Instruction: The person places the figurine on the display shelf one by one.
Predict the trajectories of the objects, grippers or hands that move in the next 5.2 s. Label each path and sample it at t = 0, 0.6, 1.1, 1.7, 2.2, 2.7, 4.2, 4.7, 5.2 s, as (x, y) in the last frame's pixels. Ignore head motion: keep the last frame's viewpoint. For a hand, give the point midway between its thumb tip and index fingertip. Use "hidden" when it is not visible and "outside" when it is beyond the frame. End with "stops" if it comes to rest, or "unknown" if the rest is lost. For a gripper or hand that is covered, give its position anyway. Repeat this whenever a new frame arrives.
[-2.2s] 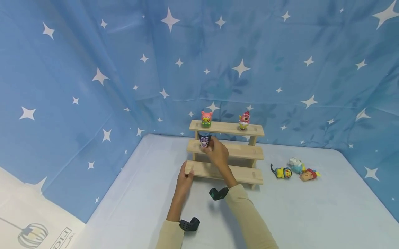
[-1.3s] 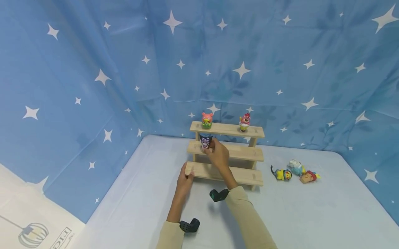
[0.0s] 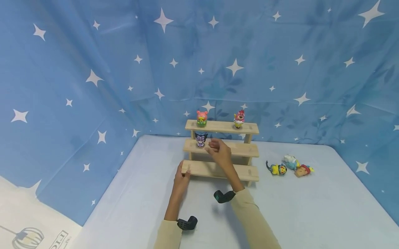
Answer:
right hand: (211, 144) (230, 148) (263, 155) (289, 169) (284, 169) (284, 170) (285, 164) stops

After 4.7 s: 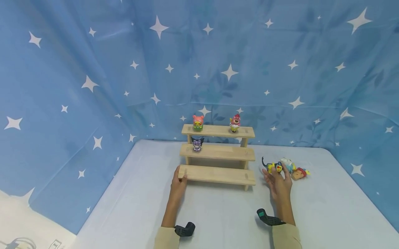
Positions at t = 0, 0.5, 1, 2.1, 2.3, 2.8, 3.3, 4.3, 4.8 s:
yellow figurine with dark hood: (276, 167) (276, 165) (277, 159) (275, 152) (268, 150) (252, 147) (242, 144) (235, 145) (234, 146)
right hand: (282, 165) (280, 164) (281, 158) (277, 153) (269, 152) (254, 150) (245, 147) (238, 148) (237, 149)

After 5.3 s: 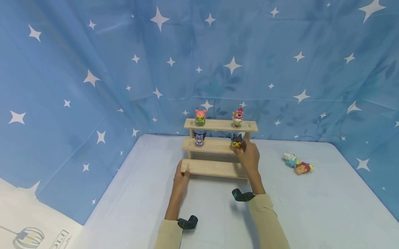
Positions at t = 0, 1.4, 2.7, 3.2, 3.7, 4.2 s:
right hand: (239, 145) (239, 145) (270, 151) (294, 160) (296, 158) (292, 155)

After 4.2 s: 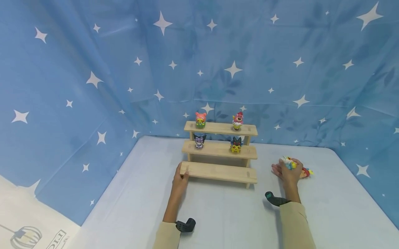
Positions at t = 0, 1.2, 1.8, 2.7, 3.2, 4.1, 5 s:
yellow figurine with white hood: (289, 163) (291, 165) (279, 166) (277, 166) (280, 168) (279, 170) (239, 168)
right hand: (291, 159) (295, 160) (290, 161) (280, 162) (286, 163) (284, 166) (242, 168)

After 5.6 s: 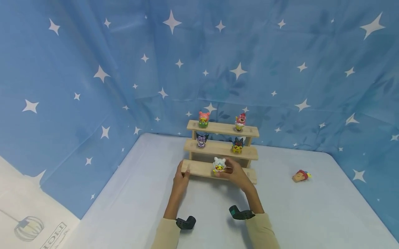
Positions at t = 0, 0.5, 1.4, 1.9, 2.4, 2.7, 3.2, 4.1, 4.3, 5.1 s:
yellow figurine with white hood: (219, 165) (203, 162) (198, 162) stops
right hand: (221, 168) (206, 165) (202, 164) stops

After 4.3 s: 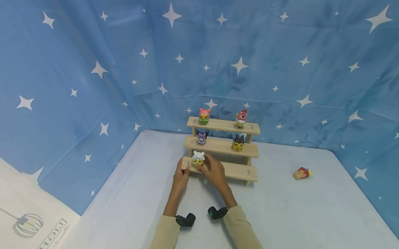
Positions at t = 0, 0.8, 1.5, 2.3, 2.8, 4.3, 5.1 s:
red ice cream cone figurine: (302, 174) (302, 174) (302, 174) (302, 174) (303, 173) (310, 174) (295, 168)
right hand: (203, 161) (202, 162) (207, 164) (272, 162) (308, 174) (317, 174) (300, 167)

